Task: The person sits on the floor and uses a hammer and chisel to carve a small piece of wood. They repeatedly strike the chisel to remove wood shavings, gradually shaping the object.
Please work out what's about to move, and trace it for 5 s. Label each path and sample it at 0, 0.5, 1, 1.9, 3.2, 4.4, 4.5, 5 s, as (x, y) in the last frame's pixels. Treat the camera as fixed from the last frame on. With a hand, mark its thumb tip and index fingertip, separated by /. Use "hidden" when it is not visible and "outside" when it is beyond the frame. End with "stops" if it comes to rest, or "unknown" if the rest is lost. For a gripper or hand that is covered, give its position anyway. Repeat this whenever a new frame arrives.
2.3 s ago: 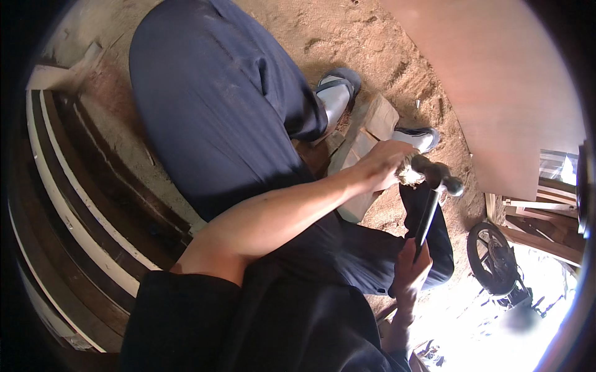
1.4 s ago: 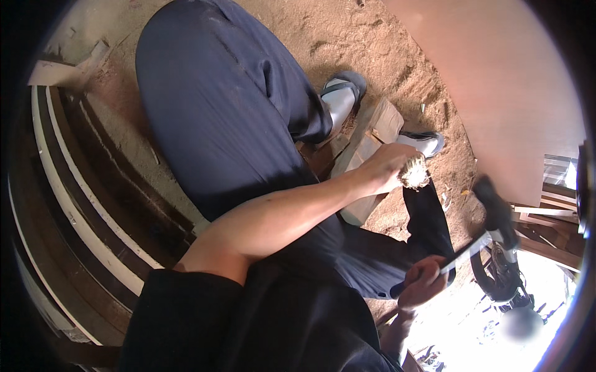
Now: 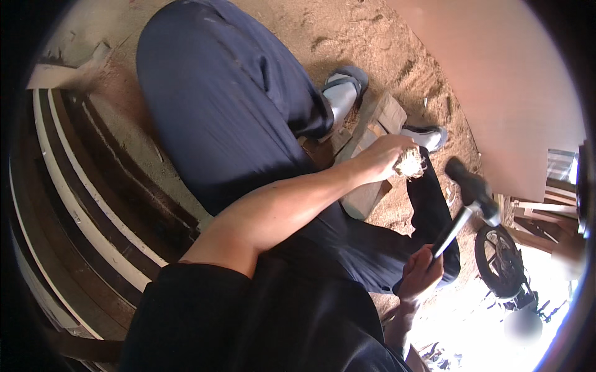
ball-peen hammer: (454, 229) (465, 242) (455, 206) (428, 199) (417, 182) (414, 187) (419, 193) (439, 181)
chisel with frayed wooden handle: (404, 159) (409, 199) (405, 203) (373, 187) (385, 161) (379, 161) (382, 160) (377, 172)
left hand: (414, 161)/(414, 161) (414, 206)/(421, 197) (403, 211)/(419, 198) (384, 195)/(385, 187) (403, 178)/(399, 167) (395, 175)/(390, 164) (395, 167)/(393, 158) (391, 186)/(388, 169)
right hand: (427, 251)/(416, 252) (439, 251)/(425, 256) (411, 215)/(426, 210) (407, 199)/(403, 209) (400, 192)/(397, 201) (396, 190)/(392, 194) (400, 192)/(398, 196) (404, 187)/(408, 187)

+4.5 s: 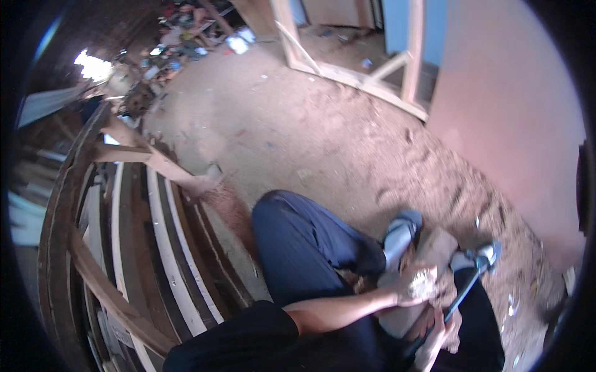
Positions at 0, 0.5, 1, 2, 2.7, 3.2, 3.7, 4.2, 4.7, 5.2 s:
ball-peen hammer: (456, 303) (465, 290) (466, 280) (464, 292) (407, 330) (388, 339) (399, 325) (389, 328) (381, 336) (382, 335)
chisel with frayed wooden handle: (419, 283) (414, 293) (413, 290) (406, 288) (401, 273) (402, 275) (407, 275) stops
left hand: (430, 286)/(428, 280) (426, 303)/(423, 289) (428, 300)/(420, 287) (425, 289)/(419, 283) (413, 278)/(410, 272) (417, 280)/(411, 274) (418, 281)/(414, 274) stops
right hand: (439, 306)/(437, 310) (429, 302)/(438, 301) (418, 295)/(426, 308) (435, 307)/(432, 308) (420, 354)/(430, 352) (415, 355)/(424, 355) (412, 354)/(423, 356) (404, 362)/(421, 354) stops

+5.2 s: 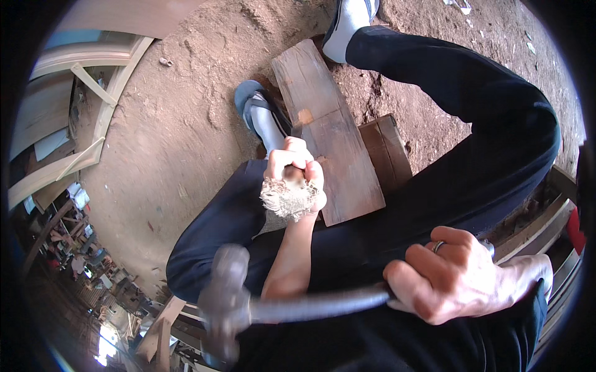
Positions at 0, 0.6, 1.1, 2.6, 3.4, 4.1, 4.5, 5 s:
ball-peen hammer: (321, 306) (322, 309) (347, 286) (337, 247) (340, 242) (332, 265) (335, 256) (331, 257)
chisel with frayed wooden handle: (292, 180) (295, 182) (291, 184) (288, 181) (289, 180) (285, 191) (284, 192) (280, 192)
left hand: (313, 160)/(299, 163) (318, 159)/(302, 165) (316, 161)/(299, 165) (307, 160)/(294, 166) (308, 158)/(297, 161) (308, 170)/(294, 174) (305, 172)/(291, 175) (304, 171)/(288, 176)
right hand: (397, 279)/(411, 265) (397, 287)/(410, 272) (409, 269)/(422, 258) (400, 264)/(410, 244) (399, 258)/(409, 242) (384, 276)/(393, 256) (390, 270)/(398, 252) (385, 271)/(395, 252)

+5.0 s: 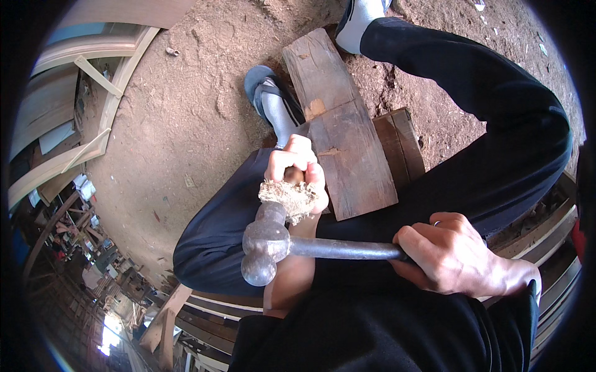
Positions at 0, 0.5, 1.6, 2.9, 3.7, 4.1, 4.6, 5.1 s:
ball-peen hammer: (343, 249) (342, 256) (336, 271) (384, 189) (454, 145) (427, 115) (421, 119) (466, 219)
chisel with frayed wooden handle: (292, 180) (294, 177) (295, 175) (296, 171) (329, 122) (288, 138) (366, 172) (348, 176)
left hand: (318, 159)/(301, 165) (319, 155)/(302, 161) (312, 149)/(301, 155) (337, 151)/(295, 126) (352, 110)/(343, 98) (300, 124)/(301, 107) (397, 165)/(366, 142) (382, 138)/(360, 153)
right hand: (397, 266)/(407, 247) (407, 270)/(418, 249) (409, 267)/(419, 256) (410, 244)/(423, 236) (437, 204)/(428, 188) (412, 155)/(418, 161) (402, 170)/(415, 164) (436, 249)/(448, 240)

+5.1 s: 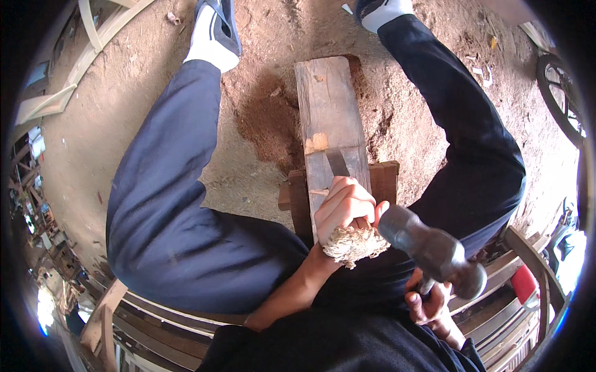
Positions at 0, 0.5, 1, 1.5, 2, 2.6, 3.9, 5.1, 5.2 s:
ball-peen hammer: (431, 272) (426, 289) (415, 287) (423, 282) (460, 298) (462, 304) (431, 268) (453, 257) (457, 261)
chisel with frayed wooden handle: (352, 229) (351, 229) (351, 218) (360, 211) (377, 204) (376, 205) (369, 203) (379, 197) (381, 199)
left hand: (389, 200)/(370, 213) (384, 203)/(371, 214) (379, 193)/(367, 204) (390, 193)/(375, 196) (400, 200)/(382, 195) (398, 207)/(381, 193) (394, 191)/(378, 196) (399, 188)/(392, 182) (400, 195)/(392, 179)
right hand: (405, 294)/(411, 284) (402, 303)/(413, 283) (398, 297)/(406, 287) (403, 283)/(409, 278) (419, 275)/(423, 273) (428, 280)/(430, 286) (425, 283)/(427, 283) (432, 277)/(438, 276) (432, 279)/(438, 278)

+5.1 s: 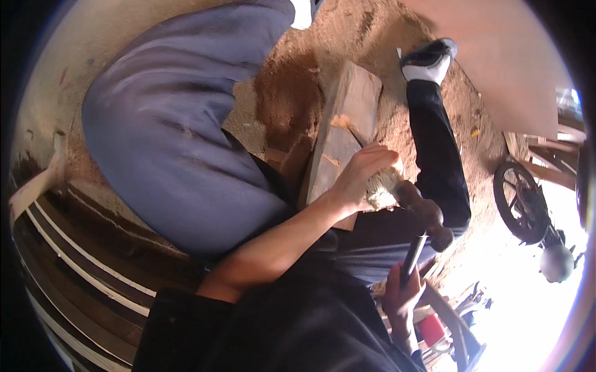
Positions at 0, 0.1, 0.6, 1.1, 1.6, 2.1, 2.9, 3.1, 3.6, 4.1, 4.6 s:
ball-peen hammer: (414, 253) (418, 257) (416, 243) (425, 240) (425, 237) (439, 236) (438, 236) (436, 231) (436, 230) (438, 234) (431, 227)
chisel with frayed wooden handle: (379, 179) (379, 181) (378, 170) (383, 169) (392, 161) (397, 161) (391, 164) (393, 159) (393, 160) (391, 170) (381, 171)
left hand: (399, 176)/(394, 169) (397, 181)/(394, 168) (401, 179)/(396, 163) (404, 177)/(399, 169) (403, 175)/(402, 156) (406, 168)/(406, 151) (409, 175)/(401, 161) (408, 168)/(401, 154) (415, 165)/(406, 157) (409, 178)/(402, 167) (402, 164)/(395, 165)
right hand: (394, 268)/(397, 270) (394, 270)/(397, 272) (399, 261)/(396, 266) (405, 262)/(405, 264) (407, 258)/(406, 261) (412, 254)/(412, 258) (421, 263)/(419, 270) (412, 250)/(413, 253) (416, 249)/(416, 253) (409, 253)/(407, 257) (405, 244)/(400, 252)

